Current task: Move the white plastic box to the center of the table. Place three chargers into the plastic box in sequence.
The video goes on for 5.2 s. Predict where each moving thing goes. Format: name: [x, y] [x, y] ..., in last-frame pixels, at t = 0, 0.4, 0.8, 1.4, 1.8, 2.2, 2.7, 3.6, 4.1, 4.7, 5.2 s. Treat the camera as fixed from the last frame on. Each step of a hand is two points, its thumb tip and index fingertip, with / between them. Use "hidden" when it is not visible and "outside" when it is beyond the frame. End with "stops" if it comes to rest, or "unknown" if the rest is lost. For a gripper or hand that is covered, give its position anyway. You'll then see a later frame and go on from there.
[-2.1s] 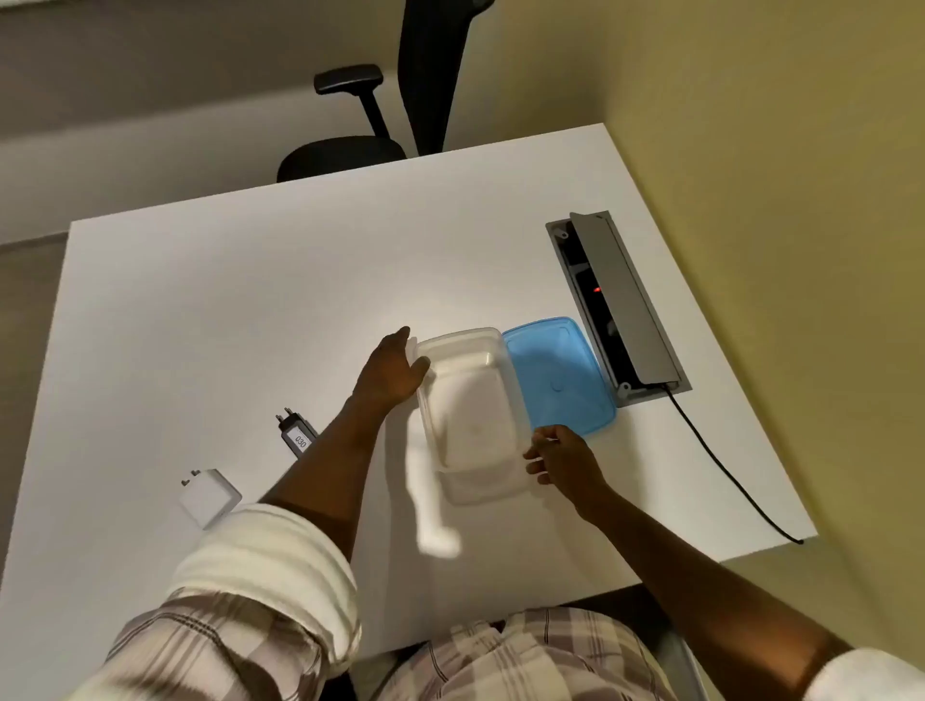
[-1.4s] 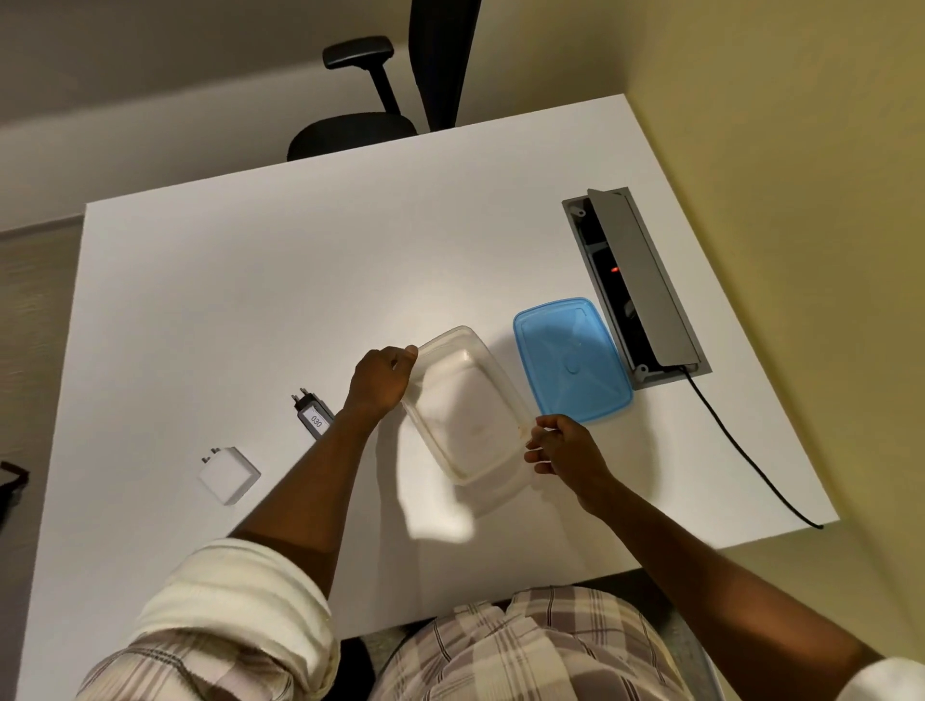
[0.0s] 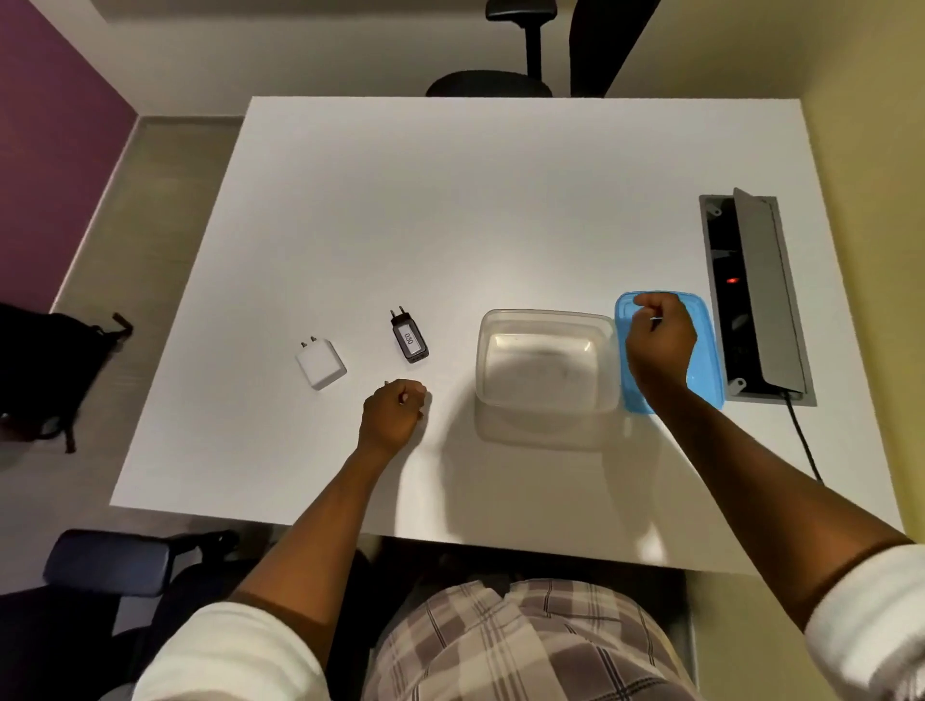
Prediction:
small white charger: [392, 407] [392, 407] [392, 407] [414, 423] [460, 404] [519, 354] [502, 372] stops
black charger: [409, 337] [409, 337] [409, 337] [409, 337] [409, 337] [409, 337] [409, 337] [403, 336] [407, 342] [516, 348] [538, 366]
left hand: [411, 394]/[423, 402] [354, 417]/[367, 418] [361, 435]/[348, 401] [393, 440]/[368, 399] [419, 429]/[394, 389] [418, 428]/[394, 390] [417, 428]/[393, 390] stops
right hand: [642, 315]/[629, 305] [437, 370]/[428, 361] [393, 439]/[403, 380] [419, 445]/[422, 397] [461, 428]/[479, 375] [518, 383]/[531, 345] [507, 395]/[511, 355] [409, 358]/[404, 306] [412, 368]/[406, 317] [504, 377]/[515, 319] [531, 397]/[539, 347]

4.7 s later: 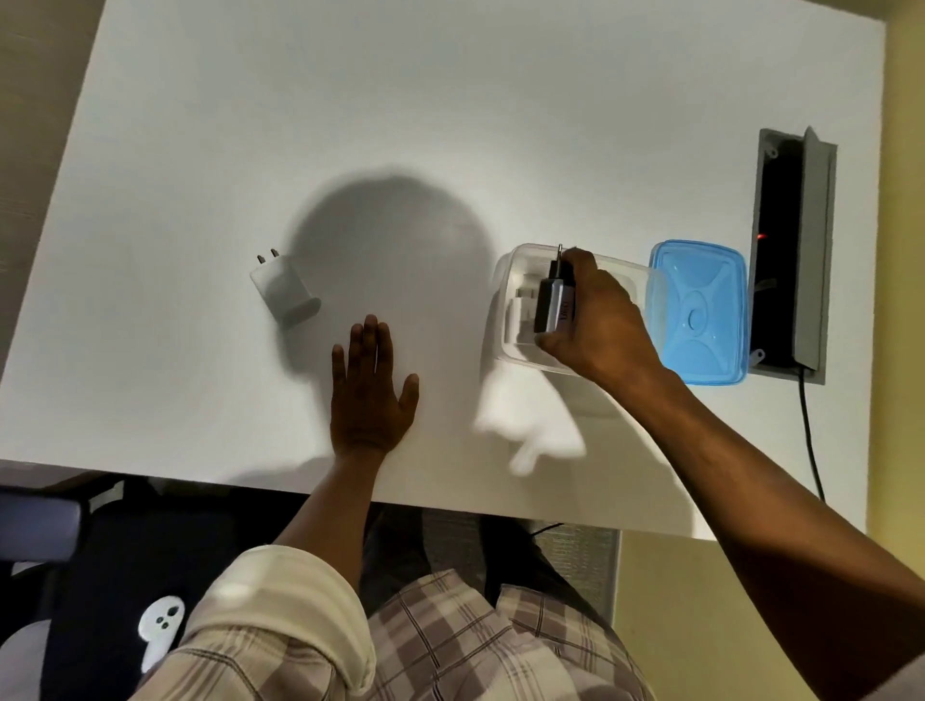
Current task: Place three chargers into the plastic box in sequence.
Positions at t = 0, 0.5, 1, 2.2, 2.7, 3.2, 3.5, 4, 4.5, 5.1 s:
black charger: [555, 301] [562, 318] [561, 321] [560, 328] stops
large white charger: [280, 288] [280, 288] [280, 288] [264, 290] [368, 329] [586, 294] [613, 307] [592, 324] [587, 329] [607, 339]
left hand: [408, 376]/[376, 327] [407, 375]/[375, 327] [402, 379]/[373, 332] [287, 390]/[242, 352] [294, 386]/[246, 347] [409, 352]/[382, 307] [426, 346]/[396, 300] [427, 345]/[396, 298] [429, 344]/[397, 298] [483, 278]/[475, 258]
right hand: [540, 337]/[562, 264] [554, 356]/[569, 296] [556, 352]/[575, 293] [268, 321]/[268, 259] [358, 358]/[378, 300] [562, 322]/[617, 266] [590, 335]/[631, 288] [573, 353]/[606, 310] [574, 357]/[597, 308] [677, 323]/[709, 288]

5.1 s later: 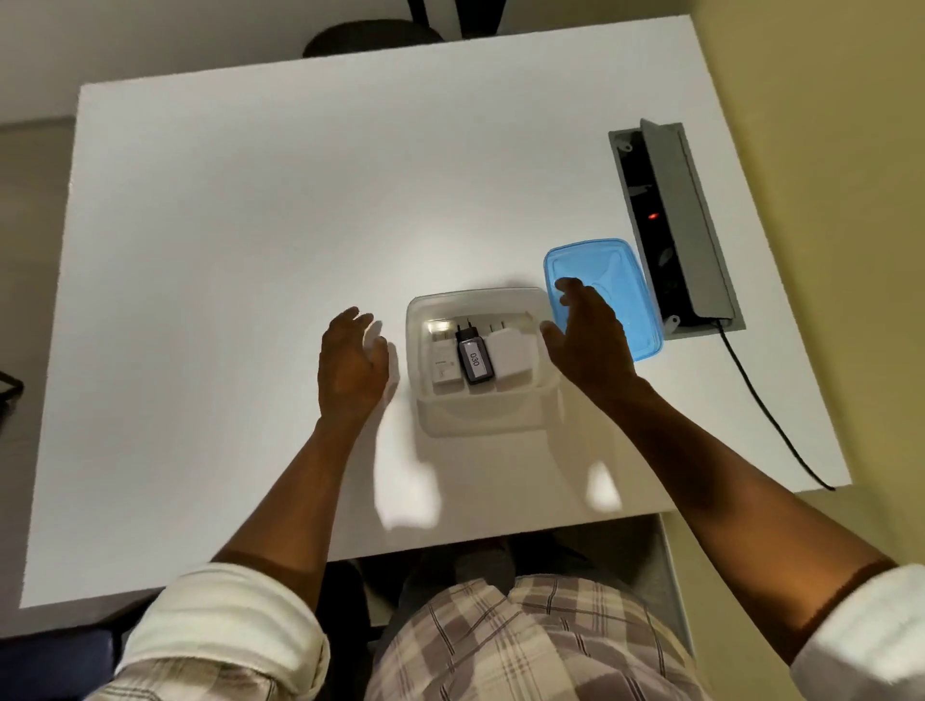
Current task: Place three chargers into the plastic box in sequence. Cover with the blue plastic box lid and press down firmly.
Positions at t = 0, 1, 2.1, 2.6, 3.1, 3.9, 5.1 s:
blue plastic lid: [604, 299] [602, 308] [521, 280] [484, 339] [482, 339] [481, 337] [486, 347]
left hand: [382, 334]/[374, 319] [581, 262]/[555, 256] [423, 221]/[453, 252] [412, 302]/[409, 297] [442, 332]/[410, 296] [439, 320]/[399, 295] [459, 348]/[430, 302]
right hand: [549, 321]/[567, 284] [663, 348]/[660, 350] [607, 308]/[609, 307] [550, 376]/[560, 359] [546, 362]/[562, 340] [553, 331]/[553, 305] [517, 341]/[532, 292]

